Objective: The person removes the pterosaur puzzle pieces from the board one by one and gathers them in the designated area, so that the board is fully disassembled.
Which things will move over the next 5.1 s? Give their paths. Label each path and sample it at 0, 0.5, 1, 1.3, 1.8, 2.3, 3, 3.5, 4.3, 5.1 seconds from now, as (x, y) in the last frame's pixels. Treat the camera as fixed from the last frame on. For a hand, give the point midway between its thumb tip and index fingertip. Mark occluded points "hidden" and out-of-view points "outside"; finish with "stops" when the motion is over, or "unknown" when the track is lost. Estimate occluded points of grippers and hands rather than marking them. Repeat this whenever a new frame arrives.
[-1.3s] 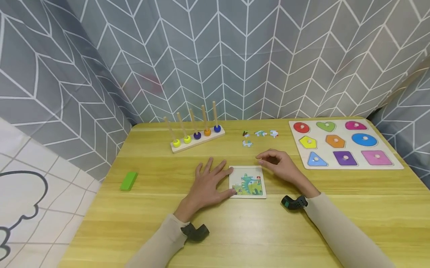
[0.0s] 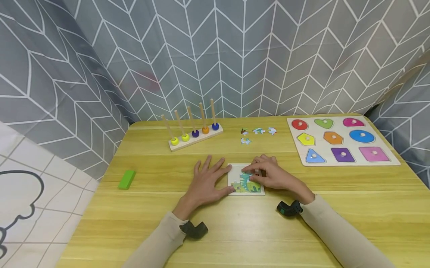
teal jigsaw piece: (245, 178) (245, 178) (244, 178) (245, 178) (245, 178) (244, 178) (244, 178) (245, 176) (250, 170) (261, 159)
right hand: (244, 176) (245, 176) (244, 176) (244, 176) (244, 176) (244, 174) (243, 173) (244, 170) (250, 164) (262, 154)

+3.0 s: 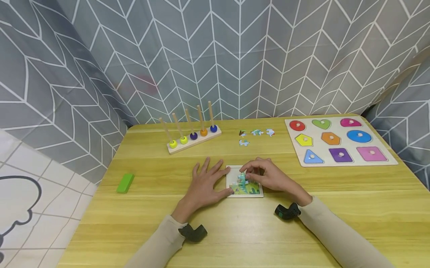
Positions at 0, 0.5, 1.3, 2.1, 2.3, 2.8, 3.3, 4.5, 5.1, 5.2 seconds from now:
teal jigsaw piece: (243, 179) (243, 177) (248, 171) (260, 161) (263, 159) stops
right hand: (242, 175) (243, 171) (248, 165) (260, 155) (263, 153) (265, 152) (264, 154) (262, 160) stops

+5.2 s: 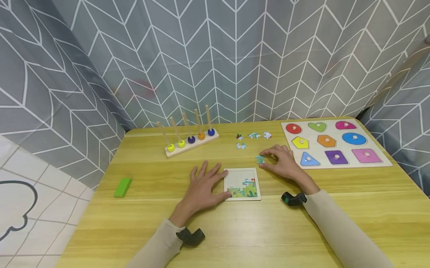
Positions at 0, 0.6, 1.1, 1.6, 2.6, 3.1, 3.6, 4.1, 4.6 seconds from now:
teal jigsaw piece: (260, 159) (257, 154) (256, 149) stops
right hand: (259, 160) (256, 155) (254, 150) (253, 147) (254, 146) (255, 148) (254, 159) (251, 172) (247, 183)

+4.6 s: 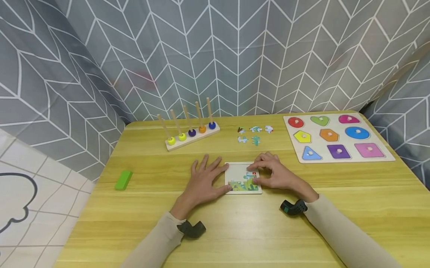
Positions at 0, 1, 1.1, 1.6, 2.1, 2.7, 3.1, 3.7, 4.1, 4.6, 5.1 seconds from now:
blue jigsaw piece with red mark: (250, 175) (250, 176) (250, 176) (249, 175) (249, 174) (256, 165) (264, 160) (269, 155) stops
right hand: (248, 177) (247, 180) (247, 180) (247, 179) (247, 176) (255, 166) (262, 161) (268, 156) (269, 155) (272, 155) (273, 156)

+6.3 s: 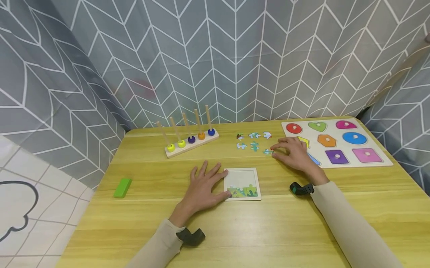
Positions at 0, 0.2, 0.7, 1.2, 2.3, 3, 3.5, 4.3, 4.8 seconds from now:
right hand: (271, 152) (271, 150) (271, 147) (271, 146) (266, 147) (255, 156) (242, 176) (232, 189) (232, 190)

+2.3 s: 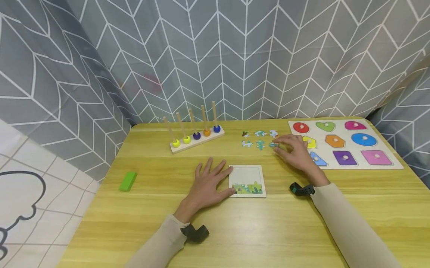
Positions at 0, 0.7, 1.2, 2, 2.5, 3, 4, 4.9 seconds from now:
right hand: (273, 146) (262, 155) (247, 175) (237, 187) (237, 188) (237, 188) (237, 185) (241, 176)

